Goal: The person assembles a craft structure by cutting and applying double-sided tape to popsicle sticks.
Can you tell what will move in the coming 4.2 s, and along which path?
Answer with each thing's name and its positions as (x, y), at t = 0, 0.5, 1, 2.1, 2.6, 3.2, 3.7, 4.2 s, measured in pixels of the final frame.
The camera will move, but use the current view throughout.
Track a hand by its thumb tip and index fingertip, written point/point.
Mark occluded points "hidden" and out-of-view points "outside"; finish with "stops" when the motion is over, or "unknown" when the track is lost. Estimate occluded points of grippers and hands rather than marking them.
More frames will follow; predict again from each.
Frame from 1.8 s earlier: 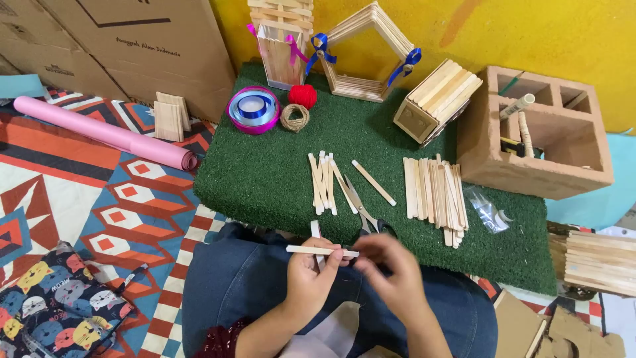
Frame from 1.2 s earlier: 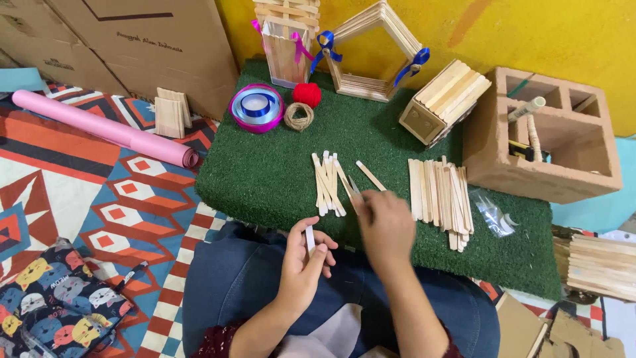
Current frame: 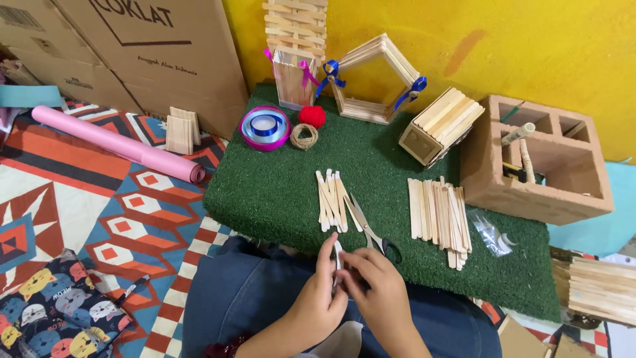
white double-sided tape roll: (337, 259) (343, 263) (334, 270) (334, 286) (337, 293) (337, 295) (336, 261) (338, 274)
black-handled scissors: (370, 232) (370, 232) (370, 233) (378, 288) (381, 292) (382, 296) (384, 267) (379, 223)
left hand: (341, 289)/(334, 237) (344, 293)/(353, 253) (338, 270)/(341, 258) (341, 287)/(351, 272) (343, 291)/(354, 278) (346, 294)/(356, 281) (333, 277)/(338, 251) (331, 266)/(336, 250)
right hand: (341, 275)/(342, 257) (353, 291)/(352, 278) (380, 262)/(384, 239) (380, 330)/(385, 297) (381, 339)/(386, 303) (382, 342)/(386, 306) (388, 301)/(393, 270) (384, 247)/(388, 234)

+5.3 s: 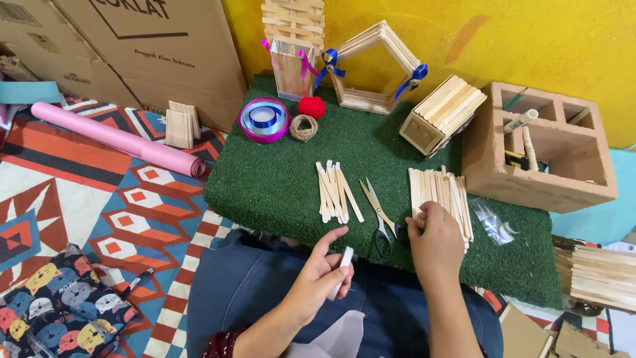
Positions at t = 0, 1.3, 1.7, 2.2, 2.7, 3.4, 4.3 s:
white double-sided tape roll: (343, 267) (340, 267) (341, 267) (339, 267) (323, 251) (324, 240) (323, 242)
wooden popsicle stick: (417, 199) (361, 268) (362, 268) (361, 266) (345, 237) (355, 210) (355, 210)
left hand: (345, 272)/(347, 229) (352, 289)/(361, 272) (353, 290)/(361, 272) (351, 289)/(360, 271) (339, 262)/(333, 225) (336, 273)/(336, 226) (341, 272)/(345, 234)
right hand: (412, 223)/(425, 210) (382, 268)/(377, 259) (373, 267)/(375, 261) (376, 256)/(385, 239) (353, 269)/(360, 246) (335, 258)/(339, 238) (348, 258)/(350, 257)

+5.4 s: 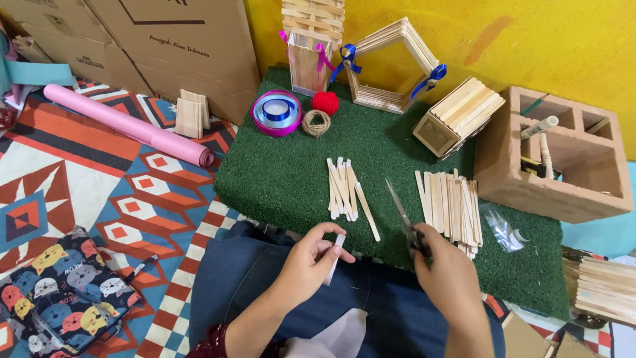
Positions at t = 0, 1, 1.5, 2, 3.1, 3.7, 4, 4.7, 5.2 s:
white double-sided tape roll: (334, 259) (345, 283) (347, 288) (348, 282) (356, 285) (338, 257) (348, 258) (338, 242) (338, 248)
black-handled scissors: (408, 227) (393, 288) (395, 290) (394, 275) (402, 222) stops
wooden popsicle stick: (368, 211) (368, 211) (368, 211) (368, 211) (368, 211) (367, 213) (345, 237) (330, 254) (336, 280)
left hand: (338, 253)/(343, 234) (353, 287)/(363, 265) (354, 291)/(366, 270) (353, 287)/(365, 256) (362, 282)/(367, 239) (340, 251)/(349, 231) (359, 266)/(360, 237) (354, 261)/(359, 252) (361, 273)/(366, 263)
right hand: (417, 256)/(416, 229) (390, 330)/(393, 294) (391, 334)/(401, 299) (396, 323)/(402, 272) (370, 247)/(373, 241) (380, 239)/(391, 219) (373, 264)/(387, 244) (369, 268)/(367, 266) (365, 269)/(369, 270)

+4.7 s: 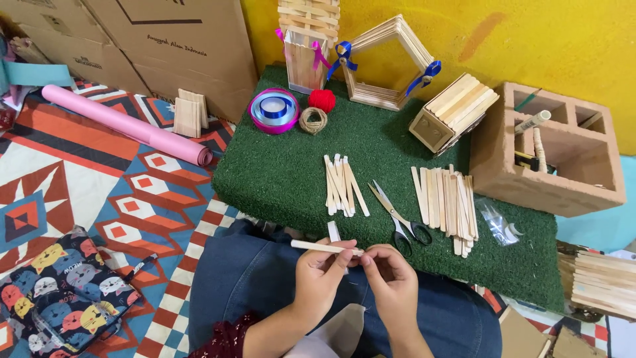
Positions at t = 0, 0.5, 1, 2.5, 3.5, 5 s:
white double-sided tape roll: (334, 236) (333, 241) (340, 242) (340, 236) (347, 258) (346, 274)
black-handled scissors: (396, 217) (396, 217) (396, 217) (396, 217) (399, 214) (387, 287)
wooden popsicle stick: (326, 248) (332, 273) (333, 267) (366, 195) stops
left hand: (350, 254)/(355, 246) (357, 266)/(362, 255) (359, 265)/(365, 259) (349, 270)/(350, 224) (349, 260)/(360, 248) (352, 279)/(362, 266)
right hand: (365, 261)/(363, 260) (361, 262)/(365, 263) (365, 261)/(380, 264) (357, 252)/(354, 237) (408, 243)/(413, 226) (388, 319)/(390, 291)

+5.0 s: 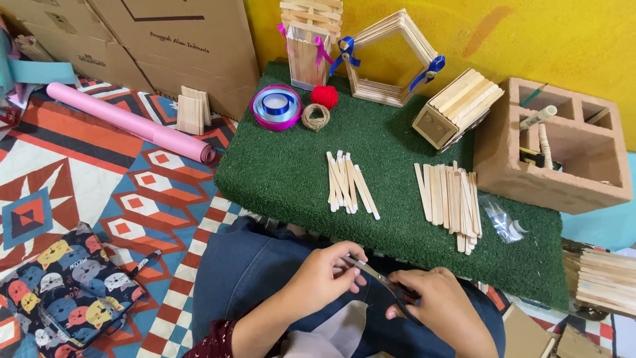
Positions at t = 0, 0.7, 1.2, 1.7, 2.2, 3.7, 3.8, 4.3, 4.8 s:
white double-sided tape roll: (347, 271) (355, 271) (350, 253) (351, 254) (350, 254) (340, 264) stops
black-handled scissors: (388, 283) (382, 283) (396, 224) (393, 219) stops
wooden popsicle stick: (422, 192) (422, 192) (422, 192) (422, 192) (422, 192) (359, 254) (360, 254) (356, 259) (355, 259)
left hand: (353, 275)/(363, 263) (346, 282)/(362, 267) (346, 265)/(354, 237) (347, 265)/(356, 242) (346, 264)/(355, 243) (352, 270)/(357, 257) stops
right hand: (389, 316)/(391, 288) (374, 324)/(391, 282) (393, 251)/(415, 233) (402, 242)/(404, 227) (382, 200)/(383, 198) (380, 255)/(375, 247) (379, 252)/(374, 248) (374, 259)/(368, 249) (369, 258)/(365, 243)

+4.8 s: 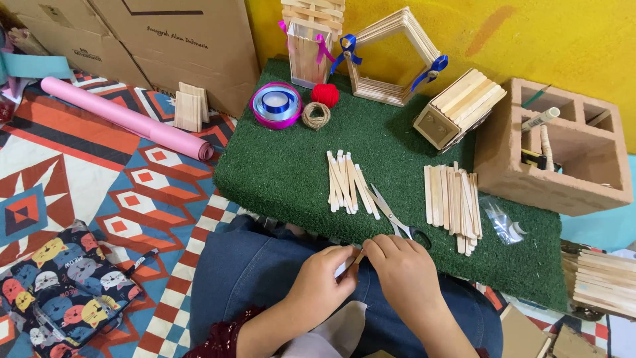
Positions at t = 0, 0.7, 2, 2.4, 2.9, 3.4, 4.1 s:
white double-sided tape roll: (343, 266) (345, 267) (345, 268) (345, 245) (350, 244) (339, 235) (349, 259)
wooden popsicle stick: (357, 260) (358, 260) (369, 257) (373, 230) (405, 196) (421, 205) (421, 205)
left hand: (353, 274)/(359, 257) (353, 275)/(360, 260) (358, 271)/(367, 258) (349, 256)/(353, 228) (351, 273)/(354, 223) (354, 279)/(361, 229) (349, 260)/(359, 246)
right hand: (371, 259)/(367, 243) (370, 259)/(367, 244) (391, 246)/(391, 231) (373, 259)/(383, 238) (403, 219)/(402, 214) (359, 261)/(365, 246) (405, 253)/(412, 233)

